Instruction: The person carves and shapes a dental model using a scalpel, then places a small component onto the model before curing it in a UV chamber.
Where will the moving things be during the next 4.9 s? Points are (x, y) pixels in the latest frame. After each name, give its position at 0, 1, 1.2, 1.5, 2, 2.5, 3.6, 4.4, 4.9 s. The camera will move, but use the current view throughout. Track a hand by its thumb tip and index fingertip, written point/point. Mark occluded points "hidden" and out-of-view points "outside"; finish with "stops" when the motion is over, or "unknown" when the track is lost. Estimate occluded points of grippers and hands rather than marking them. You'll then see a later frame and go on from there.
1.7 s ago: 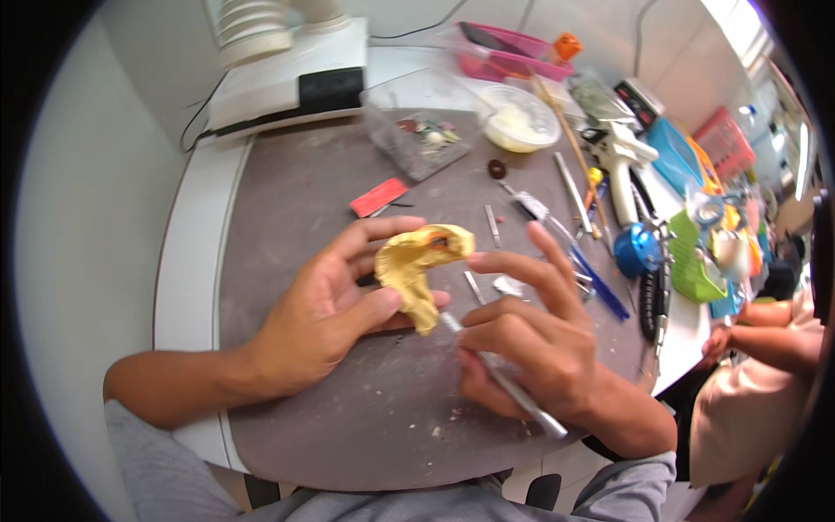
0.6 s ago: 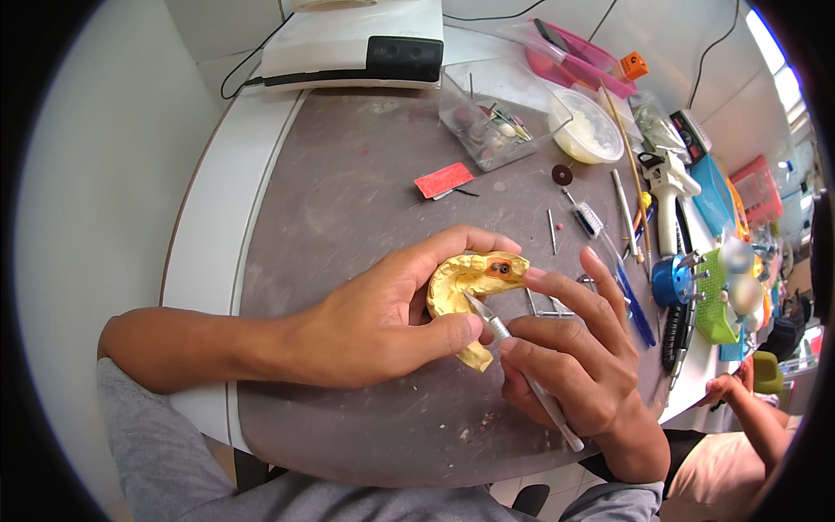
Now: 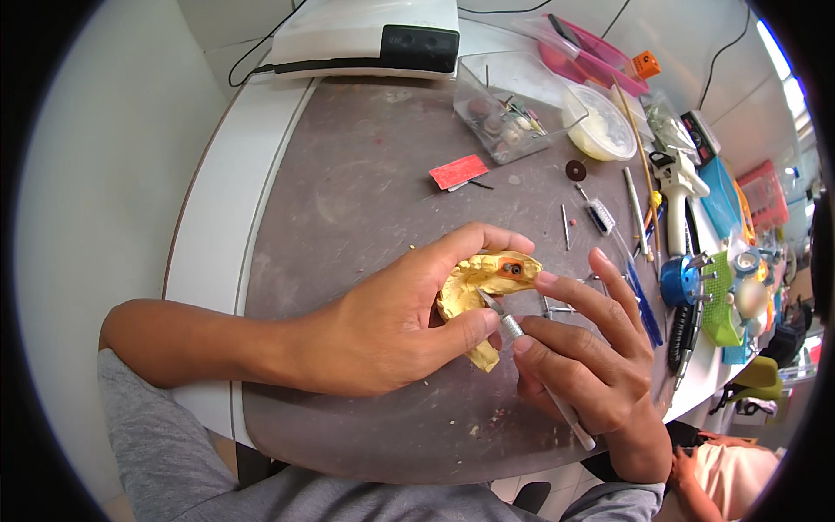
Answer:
yellow dental model: (467, 287) (466, 283) (476, 281) (478, 279) (473, 285) (464, 279) (459, 268) (489, 267) (502, 257)
silver scalpel: (539, 371) (546, 372) (559, 373) (554, 374) (549, 374) (538, 380) (521, 382) (667, 334) (603, 352)
left hand: (495, 323)/(524, 252) (498, 312)/(518, 258) (495, 332)/(519, 246) (502, 333)/(522, 238) (497, 327)/(524, 247) (491, 319)/(514, 247) (482, 287)/(488, 231) (441, 298)/(514, 246) (496, 254)/(511, 226)
right hand: (522, 355)/(525, 347) (527, 348)/(528, 343) (538, 346)/(544, 351) (533, 353)/(537, 352) (536, 350)/(528, 355) (522, 354)/(527, 353) (499, 358)/(519, 345) (661, 302)/(675, 294) (573, 331)/(588, 316)

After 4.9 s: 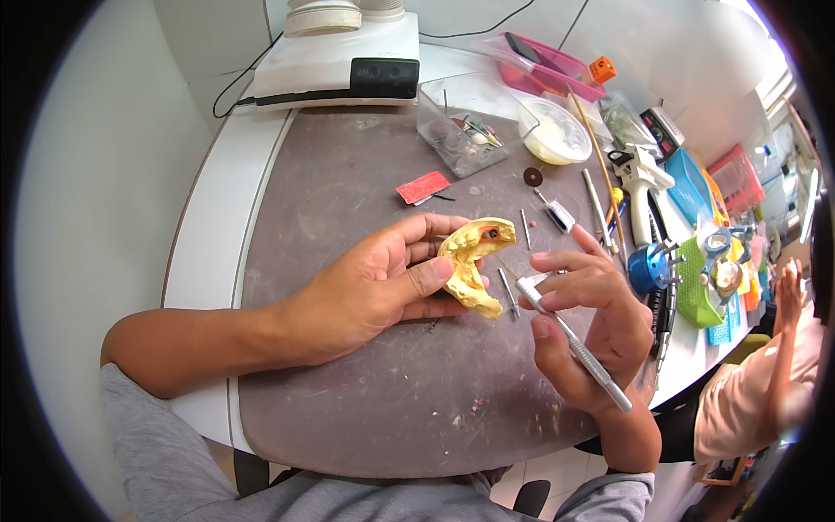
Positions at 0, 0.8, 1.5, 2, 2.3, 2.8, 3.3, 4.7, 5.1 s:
yellow dental model: (466, 258) (465, 269) (467, 271) (447, 267) (444, 271) (432, 265) (414, 236) (420, 239) (421, 239)
silver scalpel: (568, 334) (554, 335) (543, 338) (516, 353) (507, 360) (507, 359) (512, 361) (524, 370) (687, 265)
left hand: (457, 253)/(474, 232) (465, 257)/(485, 242) (461, 243)/(484, 244) (465, 304)/(481, 228) (458, 309)/(474, 236) (450, 293)/(452, 223) (418, 249)/(434, 199) (431, 257)/(436, 199) (433, 259)/(435, 201)
right hand: (537, 319)/(547, 302) (519, 317)/(526, 313) (516, 331)/(516, 313) (500, 345)/(497, 333) (497, 352)/(496, 346) (484, 338)/(499, 325) (486, 352)/(500, 334) (504, 341)/(507, 324) (637, 256)/(633, 237)

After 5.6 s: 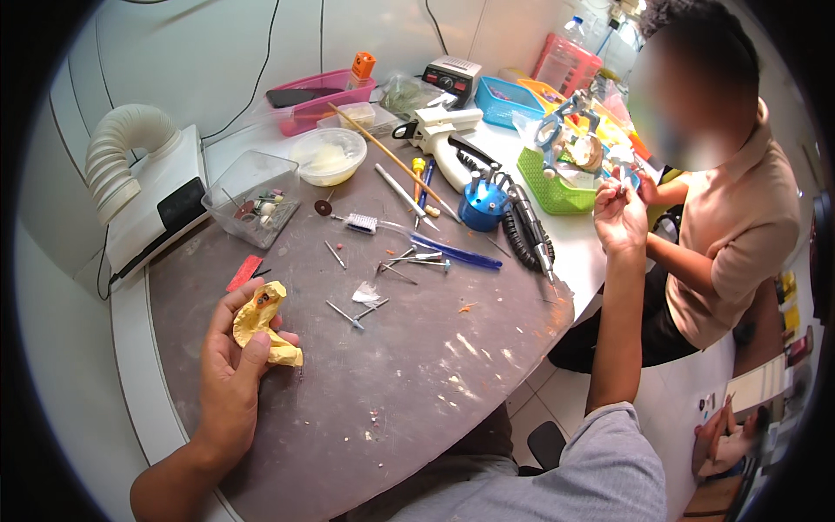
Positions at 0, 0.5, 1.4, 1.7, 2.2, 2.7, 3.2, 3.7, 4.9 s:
silver scalpel: (621, 183) (515, 186) (346, 344) (342, 347) (367, 326) (369, 337) (363, 352) (361, 352) (350, 367)
left hand: (268, 328)/(262, 283) (263, 329)/(254, 282) (280, 341)/(253, 281) (277, 340)/(251, 282) (297, 350)/(269, 280) (296, 352)/(273, 278) (292, 351)/(274, 276) (294, 349)/(275, 280) (290, 348)/(280, 295)
right hand: (628, 176)/(614, 167) (536, 190)/(484, 210) (291, 340)/(273, 299) (284, 337)/(278, 308) (322, 328)/(314, 307) (328, 330)/(314, 322) (326, 345)/(315, 339) (328, 348)/(317, 342) (326, 360)/(321, 354)

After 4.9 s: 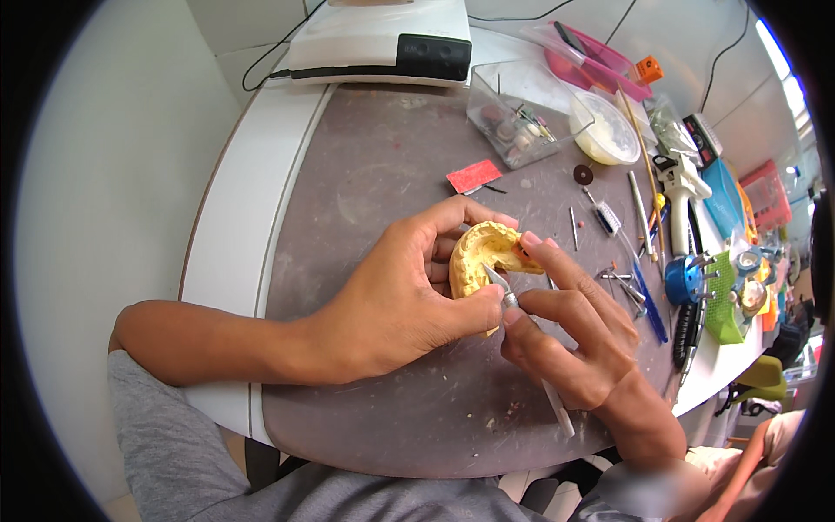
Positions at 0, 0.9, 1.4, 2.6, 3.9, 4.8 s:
yellow dental model: (476, 253) (482, 251) (482, 251) (476, 260) (495, 220) (496, 230)
silver scalpel: (531, 350) (558, 345) (555, 346) (540, 347) (550, 328) (550, 328)
blue-handled toothbrush: (635, 265) (635, 265) (635, 265) (635, 265) (639, 246) (587, 274)
left hand: (500, 297)/(515, 230) (509, 296)/(516, 224) (506, 296)/(520, 216) (504, 292)/(511, 232) (478, 222)/(506, 175) (485, 224)/(509, 189)
right hand: (514, 328)/(523, 323) (525, 306)/(539, 304) (522, 306)/(534, 306) (519, 322)/(528, 322) (654, 272)/(655, 260) (622, 302)/(606, 275)

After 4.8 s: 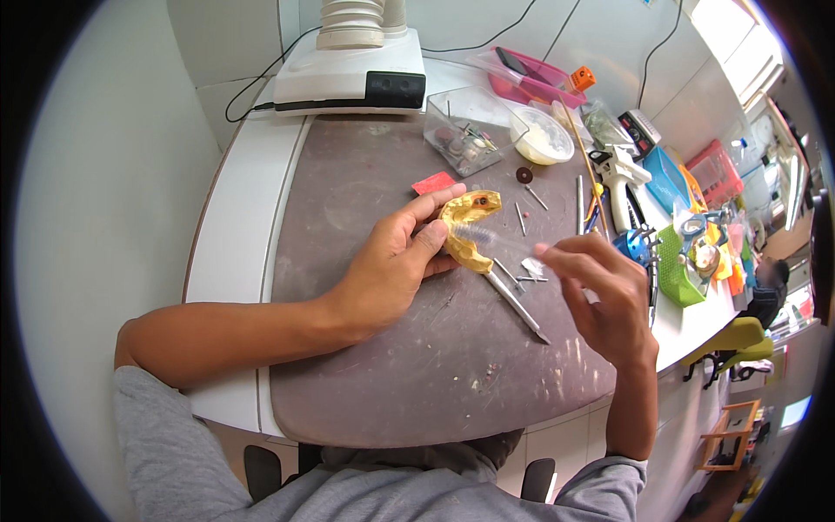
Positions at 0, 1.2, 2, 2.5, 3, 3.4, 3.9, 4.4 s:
yellow dental model: (457, 226) (472, 193) (392, 263) (382, 262) stops
blue-handled toothbrush: (535, 251) (608, 247) (597, 254) (580, 257) stops
left hand: (448, 219)/(464, 193) (450, 225)/(495, 155) (362, 235)/(376, 212) (313, 380)/(319, 306) (292, 447)/(333, 438) (308, 461)/(344, 444) (292, 443)/(348, 436) (308, 428)/(371, 423)
right hand: (570, 270)/(550, 246) (623, 276)/(622, 250) (598, 262)/(595, 245) (567, 434)/(577, 421) (505, 476)/(524, 452) (504, 484)/(519, 469) (492, 504)/(506, 487) (489, 487)/(491, 476)

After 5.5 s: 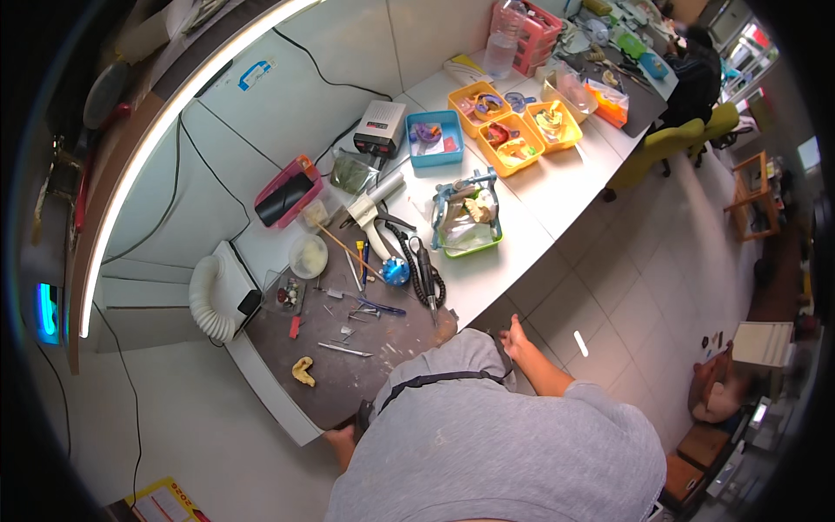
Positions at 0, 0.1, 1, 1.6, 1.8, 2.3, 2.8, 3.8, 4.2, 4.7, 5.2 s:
small pink dental component: hidden hidden hidden hidden hidden (51, 285) (51, 285) (52, 296) (184, 402) (256, 423) (266, 425)
left hand: (326, 425)/(330, 424) (323, 424)/(328, 422) (319, 431)/(326, 424) (323, 427)/(329, 417) (325, 427)/(331, 416) (332, 424)/(337, 409) (329, 421)/(338, 407) (349, 425)/(354, 422) (279, 446)/(279, 439) (253, 432)/(241, 422) (269, 430)/(249, 430)
right hand: (513, 309)/(500, 328) (522, 282)/(502, 295) (542, 225)/(536, 242) (551, 236)/(561, 237) (544, 247)/(558, 239) (541, 247)/(545, 249) (340, 173)/(324, 145) (52, 299)/(51, 287) (179, 407)/(178, 404) (260, 421)/(261, 418) (275, 428)/(265, 416)

